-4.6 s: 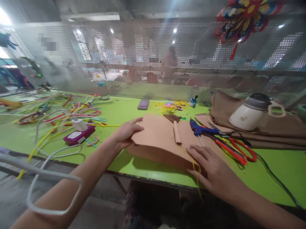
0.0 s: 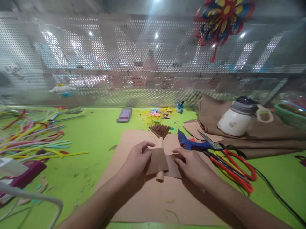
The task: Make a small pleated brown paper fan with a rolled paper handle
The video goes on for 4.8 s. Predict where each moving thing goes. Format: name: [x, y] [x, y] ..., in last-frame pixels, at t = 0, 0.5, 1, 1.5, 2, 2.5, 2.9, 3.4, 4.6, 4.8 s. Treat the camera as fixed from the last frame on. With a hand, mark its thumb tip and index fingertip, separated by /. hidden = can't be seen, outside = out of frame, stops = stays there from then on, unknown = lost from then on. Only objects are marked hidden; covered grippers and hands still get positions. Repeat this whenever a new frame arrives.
small brown paper square: [157, 161] [158, 162] [167, 172] [170, 172] [170, 170] [171, 169] [172, 172] [170, 174] [170, 179] [171, 179]
small brown paper square: [174, 166] [169, 157] stops
left hand: [156, 153]/[155, 145] [160, 152]/[159, 144] [170, 159]/[165, 158] [166, 158]/[162, 160] [168, 156]/[158, 160] [168, 154]/[164, 160] [169, 160]/[159, 163] [172, 160]/[166, 160] [171, 163]/[177, 169] [172, 163]/[178, 169]
right hand: [177, 158]/[170, 153] [178, 152]/[173, 151] [170, 159]/[170, 162] [173, 159]/[172, 162] [175, 155]/[179, 164] [173, 155]/[174, 165] [174, 158]/[179, 166] [172, 161]/[170, 161] [172, 164]/[171, 169] [173, 164]/[171, 168]

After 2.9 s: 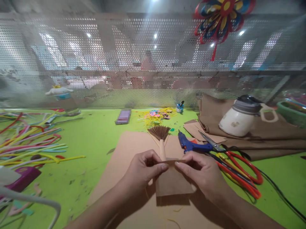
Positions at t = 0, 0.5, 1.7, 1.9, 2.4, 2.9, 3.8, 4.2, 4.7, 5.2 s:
small brown paper square: [173, 178] [172, 180] [172, 186] [172, 187] [174, 189] [176, 188] [177, 185] [178, 187] [176, 193] [178, 179]
left hand: [170, 165]/[160, 168] [173, 165]/[167, 164] [172, 168]/[178, 175] [173, 168]/[180, 174] [174, 170]/[177, 183] [173, 170]/[175, 186] [176, 170]/[173, 188] [176, 172]/[172, 183] [177, 176]/[174, 189] [174, 166]/[167, 178]
right hand: [175, 163]/[181, 171] [173, 166]/[171, 165] [174, 170]/[172, 174] [174, 169]/[172, 173] [175, 170]/[173, 172] [182, 167]/[179, 166] [174, 164]/[180, 172] [174, 164]/[181, 174] [171, 171]/[176, 177] [179, 157]/[183, 165]

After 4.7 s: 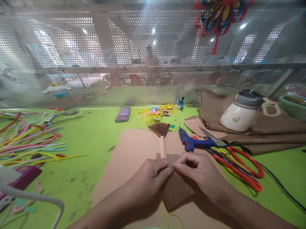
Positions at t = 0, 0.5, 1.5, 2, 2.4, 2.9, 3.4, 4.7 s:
small brown paper square: [177, 188] [179, 175] [180, 199] [178, 194] [177, 177] [177, 175] [175, 181] [174, 173]
left hand: [178, 172]/[175, 185] [175, 163]/[168, 174] [176, 180]/[174, 182] [173, 162]/[173, 170] [175, 165]/[169, 167] [173, 165]/[170, 161] [175, 165]/[176, 172] [170, 166]/[176, 175]
right hand: [172, 167]/[177, 173] [180, 153]/[184, 161] [180, 188]/[172, 186] [174, 174]/[173, 186] [176, 164]/[175, 168] [177, 164]/[175, 162] [177, 167]/[172, 171] [175, 163]/[177, 170]

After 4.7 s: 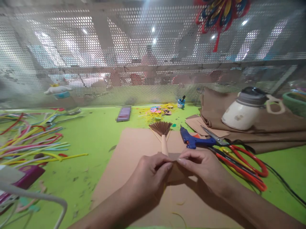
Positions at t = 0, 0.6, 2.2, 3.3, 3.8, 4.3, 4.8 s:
small brown paper square: [175, 172] [176, 172] [176, 167] [174, 171] [176, 174] [177, 191] [177, 184]
left hand: [172, 165]/[178, 174] [175, 161]/[171, 173] [168, 156]/[166, 161] [172, 160]/[171, 169] [173, 160]/[175, 170] [172, 169]/[170, 176] [166, 152]/[165, 162]
right hand: [177, 162]/[179, 169] [176, 160]/[178, 171] [178, 155]/[177, 163] [176, 160]/[170, 163] [175, 161]/[171, 166] [179, 183]/[168, 173] [174, 169]/[168, 177]

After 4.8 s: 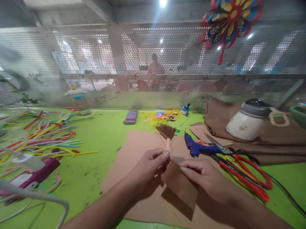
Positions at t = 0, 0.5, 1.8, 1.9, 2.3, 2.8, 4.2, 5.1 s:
small brown paper square: [181, 183] [178, 179] [177, 174] [176, 175] [178, 176] [178, 178] [181, 175] [180, 172]
left hand: [172, 153]/[171, 163] [181, 170]/[176, 173] [182, 164]/[184, 174] [182, 166]/[184, 176] [180, 166]/[182, 177] [178, 169]/[178, 180] [177, 166]/[183, 176] [177, 167]/[173, 167]
right hand: [179, 169]/[172, 177] [179, 168]/[177, 173] [183, 167]/[174, 165] [182, 167]/[174, 167] [182, 163]/[185, 176] [179, 167]/[180, 174] [179, 164]/[180, 173] [180, 163]/[183, 175]

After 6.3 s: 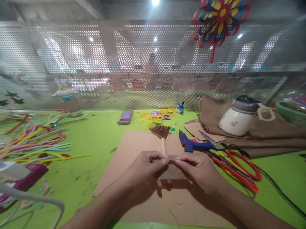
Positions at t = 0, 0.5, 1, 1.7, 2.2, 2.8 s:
small brown paper square: [173, 170] [173, 168] [174, 168] [177, 179] [173, 172] [172, 168]
left hand: [172, 162]/[170, 166] [169, 158]/[166, 165] [169, 164]/[171, 171] [170, 160]/[171, 165] [171, 165]/[170, 173] [169, 163]/[170, 160]
right hand: [175, 161]/[174, 170] [176, 157]/[179, 164] [175, 169]/[168, 172] [172, 165]/[172, 174] [175, 166]/[172, 166] [178, 162]/[175, 159]

